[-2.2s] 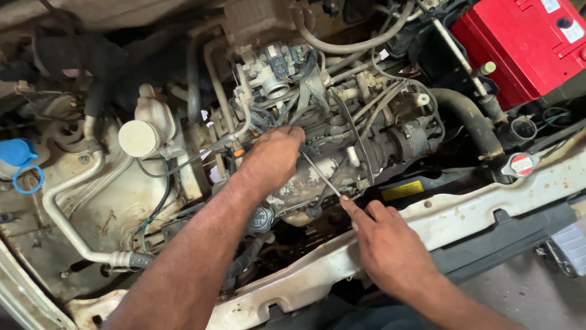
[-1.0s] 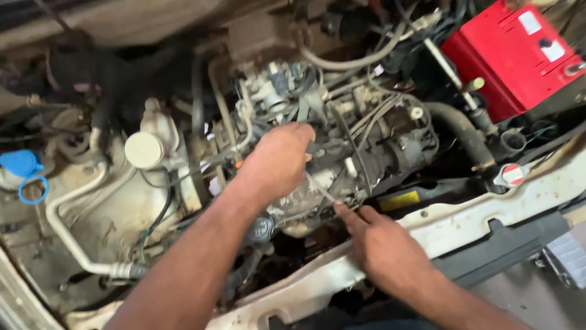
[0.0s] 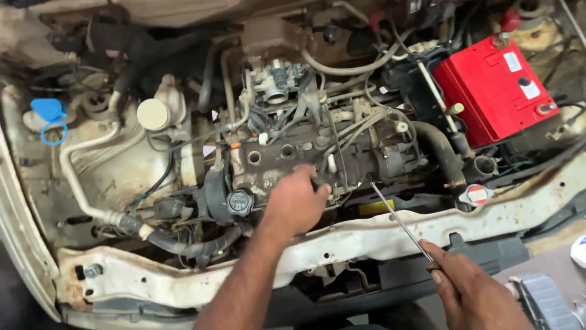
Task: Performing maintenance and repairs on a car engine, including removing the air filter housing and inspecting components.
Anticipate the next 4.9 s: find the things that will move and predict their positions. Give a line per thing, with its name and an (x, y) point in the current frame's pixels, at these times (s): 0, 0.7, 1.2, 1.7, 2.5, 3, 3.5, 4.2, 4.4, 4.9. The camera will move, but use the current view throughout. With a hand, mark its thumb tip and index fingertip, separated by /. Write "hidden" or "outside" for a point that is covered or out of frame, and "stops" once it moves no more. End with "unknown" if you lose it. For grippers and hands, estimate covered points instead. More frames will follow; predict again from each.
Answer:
long screwdriver with black and orange handle: (421, 248) (440, 221) (442, 185) (468, 200) (458, 213) (455, 217) (462, 219) (460, 220) (459, 221) (457, 225)
gray spark plug wire with black boot: (353, 133) (361, 125) (358, 126) (381, 112) (374, 114) (377, 118) (373, 121) (393, 113) (391, 116) (390, 121)
left hand: (327, 184)/(309, 179) (320, 143)/(321, 134) (327, 147)/(324, 136) (356, 118)/(357, 118) (381, 108)/(373, 113) (378, 112)/(374, 118) (373, 117)/(370, 118) (375, 111)/(382, 109) (373, 113)/(378, 111) (369, 118)/(367, 122)
right hand: (432, 276)/(422, 237) (452, 244)/(444, 211) (447, 204)/(449, 184) (468, 215)/(469, 203) (464, 230)/(457, 217) (462, 236)/(455, 221) (468, 236)/(460, 222) (464, 237)/(457, 221) (465, 238)/(458, 222) (464, 244)/(456, 226)

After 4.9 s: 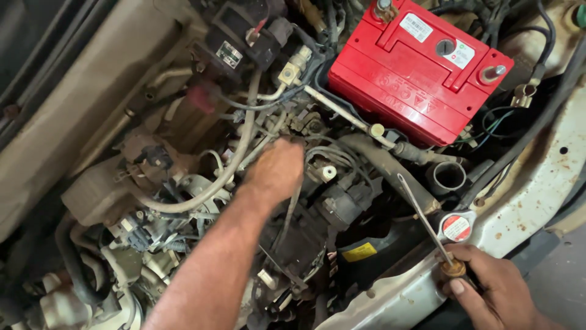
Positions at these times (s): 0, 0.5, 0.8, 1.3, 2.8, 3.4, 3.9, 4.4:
long screwdriver with black and orange handle: (444, 254) (446, 260) (443, 259) (442, 263) (433, 274) (423, 270) (436, 258) outside
gray spark plug wire with black boot: (316, 150) (317, 150) (313, 152) (314, 154) (327, 162) (336, 164) (356, 176) (342, 144)
left hand: (288, 163)/(292, 163) (288, 160)/(290, 153) (292, 161)/(296, 154) (297, 157)/(297, 150) (310, 156)/(307, 146) (324, 160)/(319, 153) (362, 205)/(353, 188) outside/(216, 328)
right hand: (457, 282)/(444, 255) (458, 286)/(446, 257) (455, 284)/(443, 258) (456, 289)/(444, 261) (446, 303)/(437, 268) (437, 296)/(427, 263) (446, 288)/(435, 263) (373, 205)/(374, 205)

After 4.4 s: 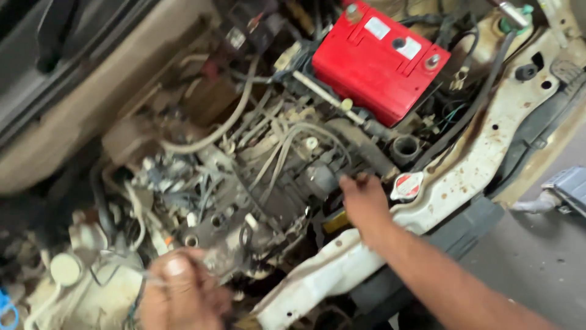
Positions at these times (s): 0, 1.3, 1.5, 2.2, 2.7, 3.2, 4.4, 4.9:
long screwdriver with black and orange handle: (156, 278) (221, 325) (224, 326) (218, 323) outside outside (337, 325) (301, 311)
gray spark plug wire with black boot: (316, 127) (313, 110) (314, 112) (299, 114) (265, 133) (238, 184) stops
gray spark plug wire with black boot: (267, 191) (267, 191) (267, 191) (267, 191) (267, 191) (267, 191) (265, 191) (251, 192)
left hand: (176, 258)/(198, 259) (221, 320)/(215, 326) (221, 318)/(217, 325) (217, 321)/(211, 323) outside outside (246, 240)/(239, 235) (210, 222)/(209, 210)
right hand: (341, 178)/(343, 180) (354, 145)/(354, 148) (354, 146)/(355, 151) (348, 140)/(344, 143) (342, 119)/(346, 125) (312, 216)/(315, 189) outside outside

